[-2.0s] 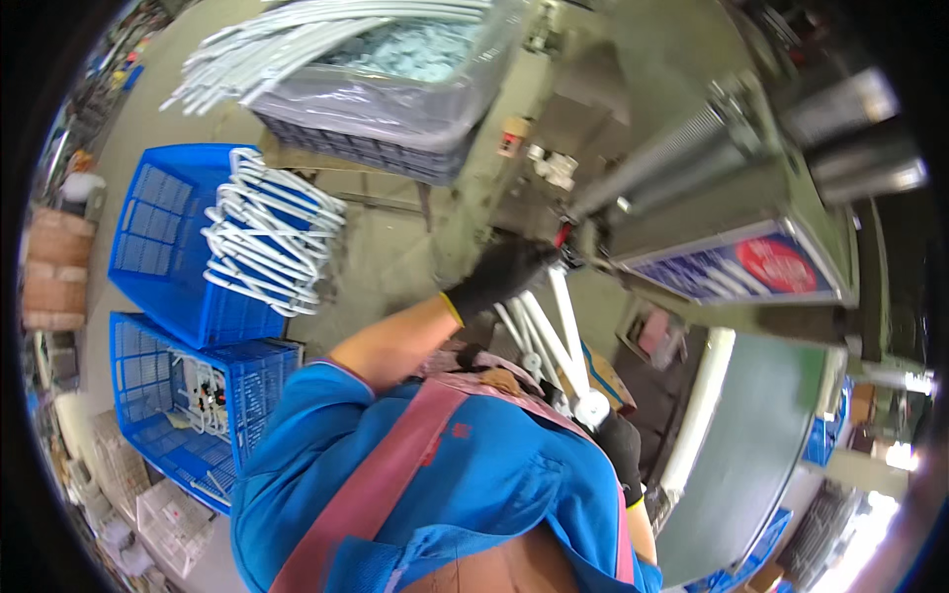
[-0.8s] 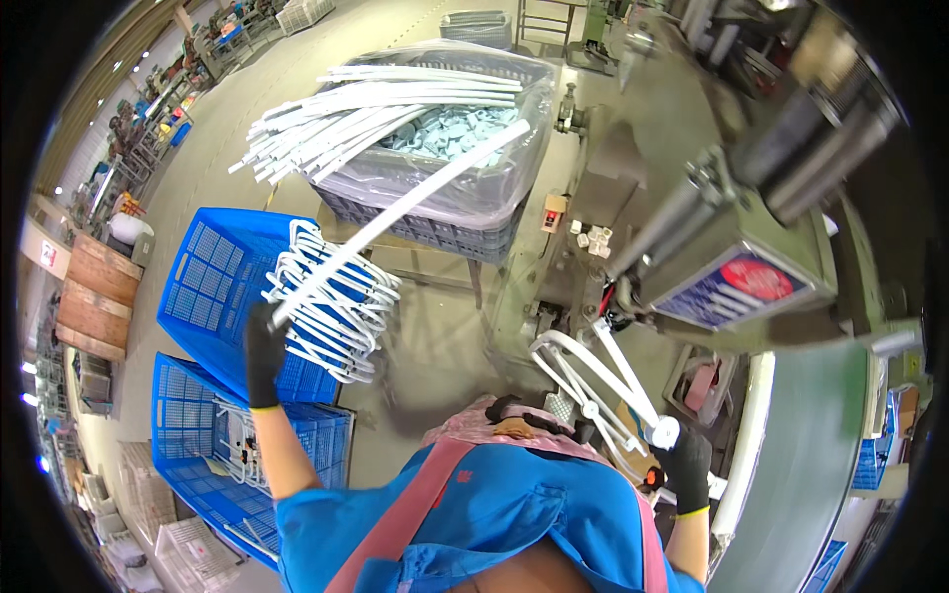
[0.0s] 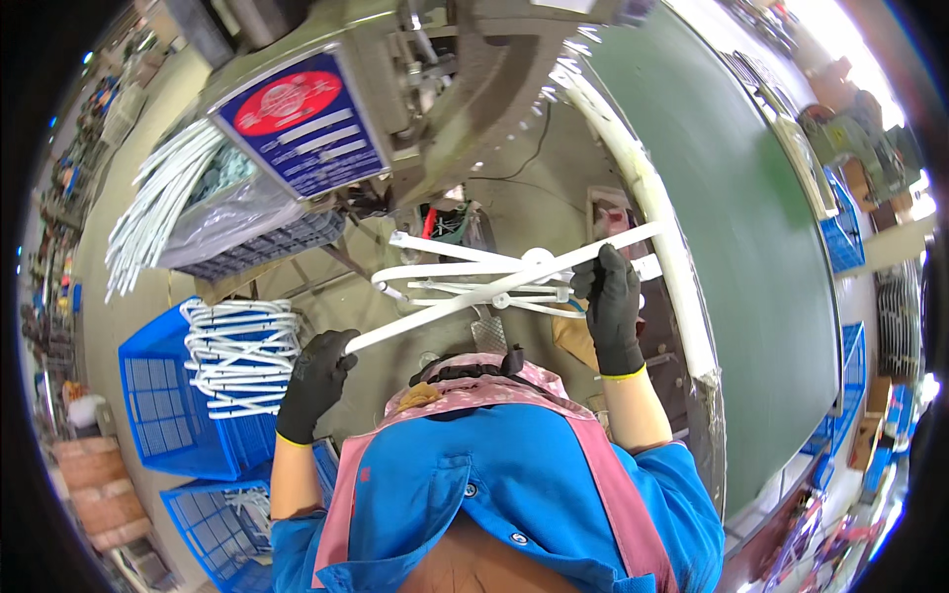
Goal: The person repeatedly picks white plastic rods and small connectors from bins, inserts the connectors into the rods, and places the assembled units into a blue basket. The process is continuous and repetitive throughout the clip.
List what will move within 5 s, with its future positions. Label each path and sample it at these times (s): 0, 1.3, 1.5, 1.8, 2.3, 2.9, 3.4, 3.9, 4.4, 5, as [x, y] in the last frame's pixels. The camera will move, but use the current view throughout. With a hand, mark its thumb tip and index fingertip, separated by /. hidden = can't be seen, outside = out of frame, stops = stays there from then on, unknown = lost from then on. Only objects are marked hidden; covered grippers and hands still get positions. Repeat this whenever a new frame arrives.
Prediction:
white folding tube frame: [512, 276] [519, 303] [519, 305] [518, 308] [528, 319] [482, 309] [496, 314] [492, 317] [499, 299] [508, 293]
straight white rod: [497, 289] [492, 263] [487, 265] [486, 263] [519, 275] [540, 262] [538, 261] [550, 279] [492, 280] [496, 278]
left hand: [352, 358]/[356, 334] [348, 321]/[354, 295] [341, 320]/[347, 294] [342, 311]/[348, 284] [401, 295]/[398, 266] [416, 248]/[410, 219] [411, 242]/[414, 207] [415, 255]/[418, 211] [385, 235]/[397, 202] [386, 228]/[399, 202]
right hand: [608, 248]/[587, 259] [639, 230]/[634, 223] [641, 232]/[636, 228] [639, 231]/[633, 227] [675, 267]/[697, 272] [445, 251]/[435, 233] [438, 246]/[429, 225] [450, 273]/[449, 226] [540, 351]/[537, 285] [545, 340]/[537, 285]

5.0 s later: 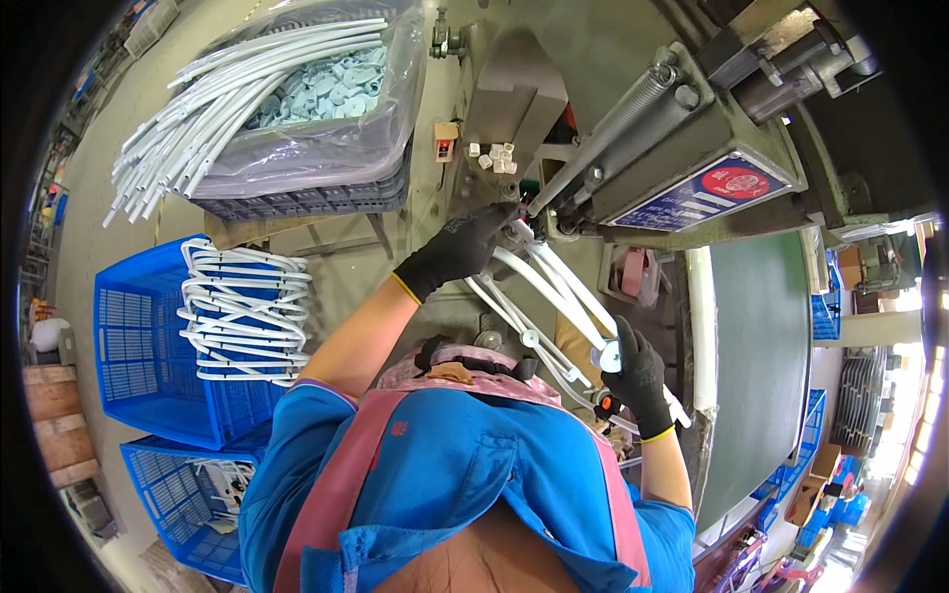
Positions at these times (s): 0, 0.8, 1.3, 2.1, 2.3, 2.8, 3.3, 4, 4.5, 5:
white folding tube frame: [564, 311] [622, 304] [798, 247] stops
straight white rod: [593, 307] [640, 354] hidden hidden hidden hidden hidden hidden hidden hidden
white tube frame with black and orange clips: hidden hidden hidden [319, 591] [321, 571] [314, 561] [334, 587] outside [270, 510] [487, 432]
white U-shaped tube with end brackets: hidden hidden hidden hidden hidden hidden [225, 354] [313, 450] [390, 460] [500, 451]
left hand: [497, 231]/[520, 210] [497, 405]/[504, 374] [749, 472]/[752, 459] [316, 565]/[313, 569] [349, 561]/[347, 576] [330, 564]/[324, 566] outside outside [295, 578]/[282, 569] [416, 495]/[420, 468]
right hand: [609, 365]/[618, 319] [673, 347]/[653, 327] [760, 280]/[771, 256] [378, 459]/[363, 447] [344, 471]/[333, 457] [290, 425]/[285, 412] [250, 368]/[259, 353] [242, 413]/[253, 414] [458, 418]/[481, 423] [588, 400]/[604, 397]

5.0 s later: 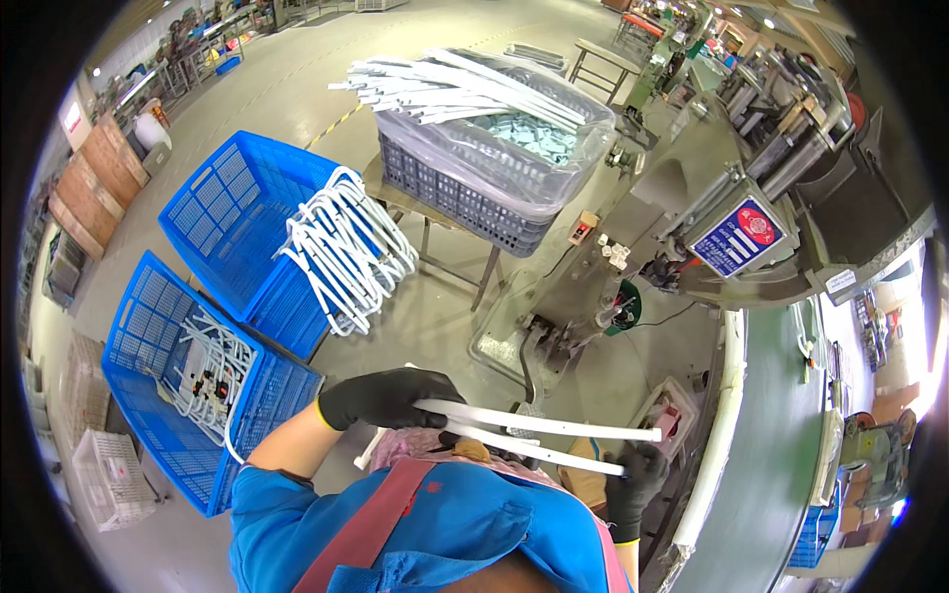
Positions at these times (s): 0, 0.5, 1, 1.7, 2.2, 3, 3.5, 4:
white tube frame with black and orange clips: [526, 424] [522, 341] [541, 317] [545, 318] [544, 324] [595, 362] [603, 365] [594, 295]
white U-shaped tube with end brackets: [526, 448] [506, 360] [517, 322] [517, 319] [519, 327] [565, 378] [573, 383] [572, 325]
left hand: [441, 430]/[461, 409] [531, 200]/[540, 193] [525, 158]/[523, 154] [538, 141]/[538, 141] [553, 161]/[554, 160] [626, 314]/[642, 295] [613, 321]/[626, 299] [536, 267]/[536, 262]
right hand: [609, 457]/[625, 458] [577, 402]/[575, 393] [574, 386]/[572, 375] [580, 374]/[579, 363] [573, 383]/[573, 377] [627, 399]/[620, 389] [635, 399]/[630, 387] [648, 347]/[640, 334]

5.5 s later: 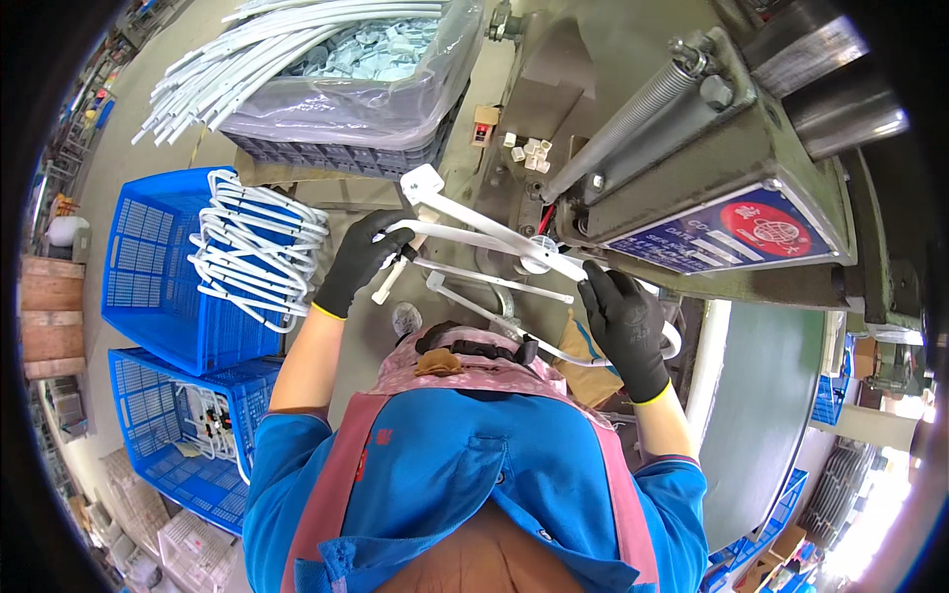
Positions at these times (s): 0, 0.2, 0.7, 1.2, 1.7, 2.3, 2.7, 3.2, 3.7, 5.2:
white tube frame with black and orange clips: [482, 242] [485, 243] [483, 242] [482, 241] [497, 247] [511, 250] [524, 253] [562, 262] [539, 254] [501, 295]
white U-shaped tube with end brackets: [512, 240] [515, 229] [516, 230] [521, 229] [547, 244] [537, 242] [533, 243] [547, 266] [551, 268] [501, 301]
round plastic connector cap: hidden hidden hidden hidden hidden [494, 366] [522, 408] [527, 251] [534, 260] [483, 292]
left hand: [407, 237]/[410, 220] [409, 235]/[411, 218] [410, 234]/[413, 218] [410, 234]/[413, 217] [410, 234]/[413, 218] [491, 385]/[511, 347] [520, 435]/[562, 407] [537, 283]/[545, 234] [529, 269]/[558, 233] [444, 307]/[435, 259]
right hand: [584, 292]/[587, 270] [587, 279]/[589, 258] [586, 277]/[590, 258] [592, 278]/[595, 260] [562, 329]/[576, 280] [557, 323]/[567, 279] [555, 317]/[564, 273] [554, 315]/[566, 276] [567, 324]/[577, 293] [643, 285]/[633, 289]

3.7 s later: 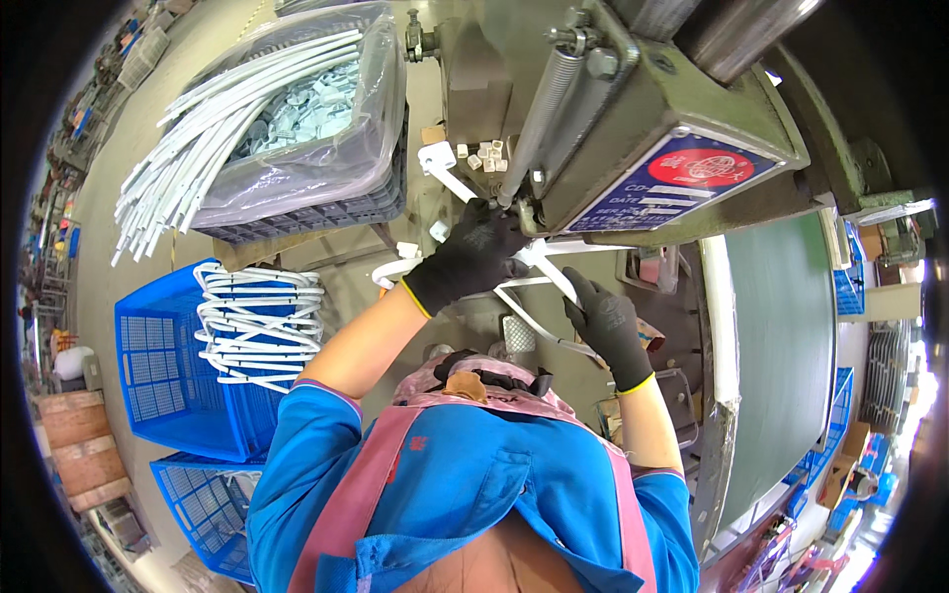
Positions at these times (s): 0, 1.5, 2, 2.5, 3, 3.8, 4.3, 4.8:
white tube frame with black and orange clips: [519, 252] [495, 302] [444, 331] [439, 320] [393, 334] [360, 338] stops
white U-shaped tube with end brackets: [538, 259] [501, 306] [444, 349] [440, 336] [436, 331] [428, 326] stops
round plastic connector cap: [519, 258] [481, 303] [412, 362] [406, 345] [418, 331] [395, 328] stops
straight white rod: hidden hidden hidden hidden hidden [190, 90] [226, 276] [342, 270]
left hand: [518, 268]/[533, 226] [451, 328]/[428, 287] [405, 392]/[368, 375] [390, 380]/[358, 356] [321, 295]/[320, 266] [181, 125]/[179, 114] [256, 268]/[270, 249] [367, 269]/[371, 239]
right hand: [570, 306]/[570, 274] [629, 246]/[622, 253] [535, 243]/[532, 236] [537, 239]/[539, 243] [550, 248]/[549, 239] [586, 308]/[585, 296] [414, 310]/[406, 262] [512, 307]/[510, 286]

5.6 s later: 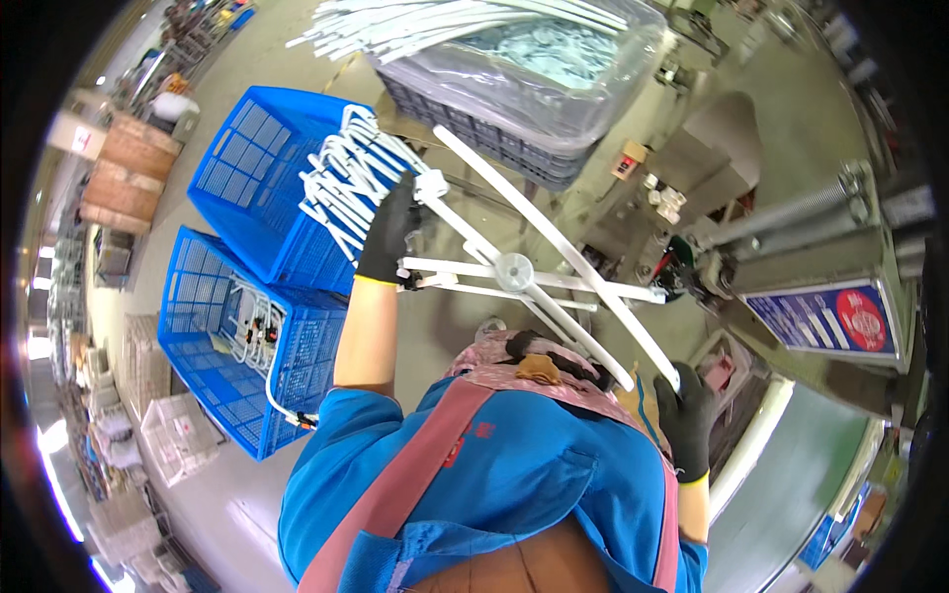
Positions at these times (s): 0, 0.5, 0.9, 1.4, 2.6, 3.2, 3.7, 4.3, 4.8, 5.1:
white tube frame with black and orange clips: [534, 279] [537, 273] [538, 281] [552, 285] [562, 274] [562, 265] [575, 265] [582, 345] [599, 345] [589, 339]
white U-shaped tube with end brackets: [526, 285] [530, 279] [526, 290] [516, 307] [531, 298] [545, 275] [553, 269] [592, 316] [603, 346] [596, 347]
round plastic connector cap: [513, 271] [516, 265] [514, 276] [507, 280] [507, 270] [517, 246] [518, 242] [590, 301] [628, 335] hidden
straight white rod: [564, 248] [557, 272] [542, 266] [563, 244] [563, 249] [563, 253] [580, 258] [607, 329] [588, 332] [574, 333]
left hand: [410, 177]/[421, 176] [417, 169]/[430, 159] [411, 172]/[435, 176] [525, 229]/[530, 203] [490, 262]/[504, 214] [462, 231]/[514, 203] [460, 230]/[510, 199] [515, 220]/[513, 215] [503, 172]/[498, 168] [580, 67]/[579, 65]
right hand: [657, 378]/[669, 367] [661, 402]/[675, 391] [643, 376]/[648, 363] [646, 318]/[666, 289] [630, 351]/[637, 342] [649, 311]/[653, 304] [662, 313]/[659, 306] [671, 426]/[679, 413] [659, 426]/[662, 420] [643, 422]/[648, 411]

